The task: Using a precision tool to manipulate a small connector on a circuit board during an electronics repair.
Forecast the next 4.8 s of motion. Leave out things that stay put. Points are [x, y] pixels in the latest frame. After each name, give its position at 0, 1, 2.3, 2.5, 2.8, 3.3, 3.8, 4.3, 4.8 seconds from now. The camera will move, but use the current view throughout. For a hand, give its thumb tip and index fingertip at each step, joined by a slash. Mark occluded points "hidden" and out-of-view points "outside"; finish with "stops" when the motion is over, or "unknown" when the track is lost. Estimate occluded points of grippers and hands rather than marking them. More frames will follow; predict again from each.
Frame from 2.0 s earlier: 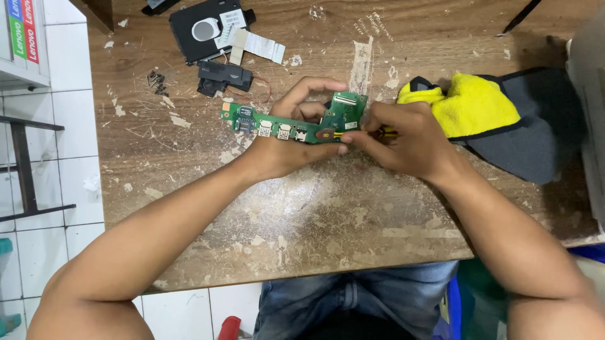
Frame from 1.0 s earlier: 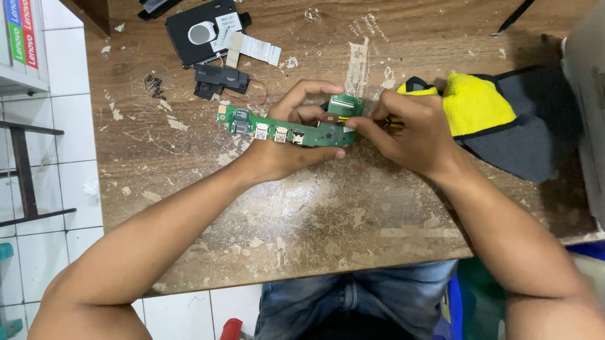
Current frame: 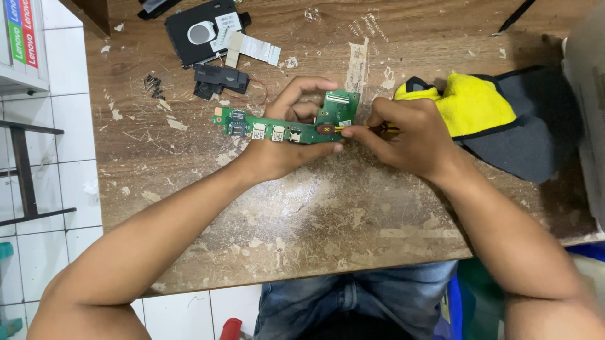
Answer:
green L-shaped circuit board: [293, 128] [287, 127] [293, 131] [292, 131] [288, 129] [284, 125] [296, 134] [285, 127] [280, 122]
left hand: [346, 147]/[338, 79] [344, 146]/[328, 77] [349, 149]/[336, 81] [349, 147]/[334, 80] [347, 144]/[332, 79] [345, 141]/[327, 73] [346, 155]/[340, 94] [345, 140]/[329, 74] [340, 135]/[321, 73]

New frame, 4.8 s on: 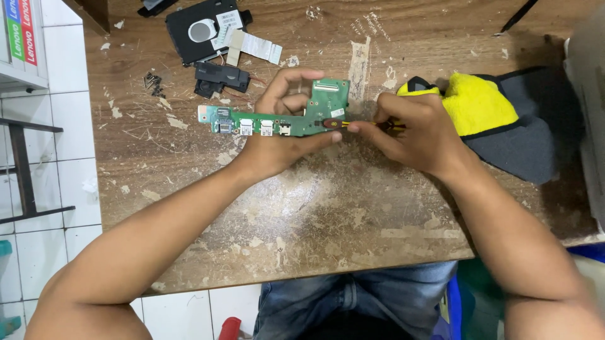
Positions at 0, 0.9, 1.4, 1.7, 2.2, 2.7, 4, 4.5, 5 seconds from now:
green L-shaped circuit board: [282, 121] [288, 128] [298, 136] [291, 129] [289, 128] [292, 131] [272, 118] [266, 109] [271, 110]
yellow-handled tool with brown head: [363, 125] [360, 131] [358, 137] [361, 133] [361, 131] [363, 132] [372, 106] [370, 104] [361, 108]
left hand: [341, 135]/[323, 72] [346, 144]/[332, 80] [347, 156]/[345, 99] [349, 146]/[340, 80] [346, 144]/[332, 80] [351, 147]/[338, 82] [338, 117]/[299, 64] [323, 104]/[297, 54] [320, 104]/[306, 55]
right hand: [352, 126]/[381, 128] [350, 134]/[374, 138] [342, 138]/[368, 138] [347, 132]/[372, 134] [349, 132]/[379, 133] [348, 130]/[374, 135] [364, 104]/[377, 109] [367, 104]/[365, 93] [346, 119]/[343, 98]

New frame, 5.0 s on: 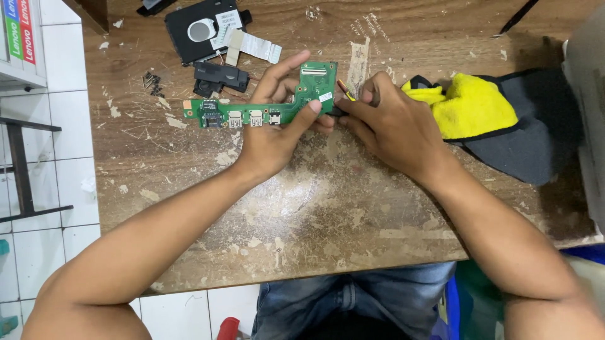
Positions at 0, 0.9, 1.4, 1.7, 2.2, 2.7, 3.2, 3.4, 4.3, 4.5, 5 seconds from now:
green L-shaped circuit board: [270, 110] [271, 111] [286, 118] [299, 122] [304, 131] stops
yellow-handled tool with brown head: [361, 109] [380, 137] stops
thin black precision tool: [337, 111] [346, 138] [351, 131] [356, 130] [366, 125] [366, 126] hidden hidden hidden hidden hidden
left hand: [320, 104]/[305, 56] [314, 113]/[309, 59] [324, 125]/[320, 69] [336, 135]/[331, 72] [346, 146]/[339, 80] [349, 148]/[339, 84] [345, 139]/[335, 72] [348, 149]/[340, 81] [346, 145]/[335, 77] [345, 143]/[334, 74] [345, 145]/[339, 79]
right hand: [345, 120]/[342, 99] [357, 140]/[363, 142] [357, 135]/[366, 140] [356, 132]/[363, 134] [348, 127]/[349, 119] [348, 128]/[350, 120] [349, 133]/[346, 132] [355, 122]/[352, 119] [348, 133]/[345, 133] [355, 129]/[351, 129] [349, 133]/[348, 134]

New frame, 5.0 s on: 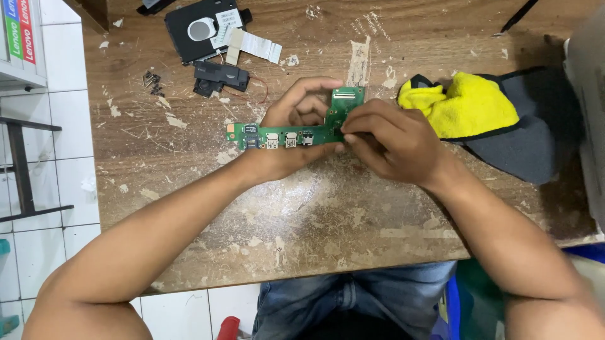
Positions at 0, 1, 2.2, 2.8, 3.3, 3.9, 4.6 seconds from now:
left hand: [345, 145]/[339, 78] [346, 147]/[340, 78] [346, 160]/[351, 92] [347, 150]/[345, 80] [348, 151]/[344, 83] [344, 147]/[337, 79] [349, 153]/[348, 85]
right hand: [349, 132]/[348, 133] [347, 136]/[344, 138] [344, 140]/[340, 143] [356, 129]/[351, 131] [354, 129]/[350, 131] [359, 123]/[355, 125] [355, 127]/[348, 133]

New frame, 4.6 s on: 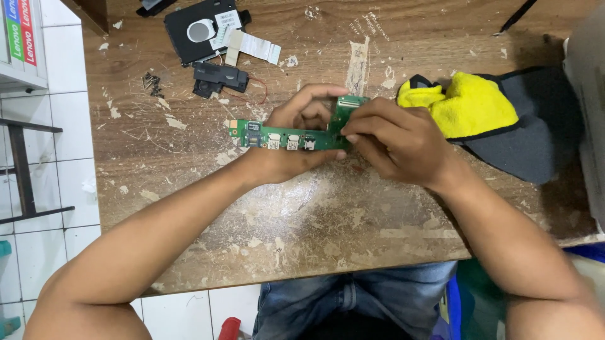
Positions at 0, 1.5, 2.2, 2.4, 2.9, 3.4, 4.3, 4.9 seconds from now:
right hand: [355, 127]/[348, 134] [342, 136]/[334, 123] [348, 132]/[346, 133] [346, 137]/[343, 139] [349, 131]/[347, 133] [343, 140]/[340, 143] [344, 138]/[341, 141] [346, 129]/[346, 133]

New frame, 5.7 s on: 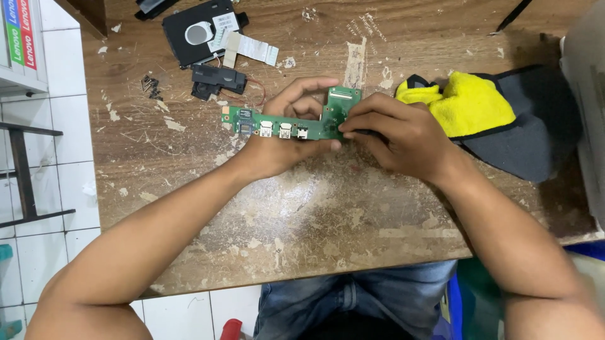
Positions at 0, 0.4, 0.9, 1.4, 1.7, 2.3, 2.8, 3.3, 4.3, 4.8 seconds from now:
green L-shaped circuit board: [299, 125] [302, 129] [304, 134] [303, 132] [302, 131] [299, 127] [309, 141] [307, 138] [308, 140] [299, 129]
left hand: [342, 146]/[337, 79] [343, 149]/[337, 81] [346, 154]/[342, 87] [345, 150]/[341, 83] [345, 148]/[340, 82] [341, 145]/[336, 77] [347, 161]/[351, 100] [348, 160]/[347, 95] [347, 159]/[347, 96] [343, 146]/[337, 79]
right hand: [343, 128]/[343, 132] [347, 120]/[343, 123] [346, 123]/[342, 126] [347, 124]/[342, 128] [346, 125]/[342, 127] [347, 127]/[344, 131] [336, 139]/[331, 144] [342, 133]/[340, 136] [338, 134]/[334, 137] [348, 124]/[345, 127]

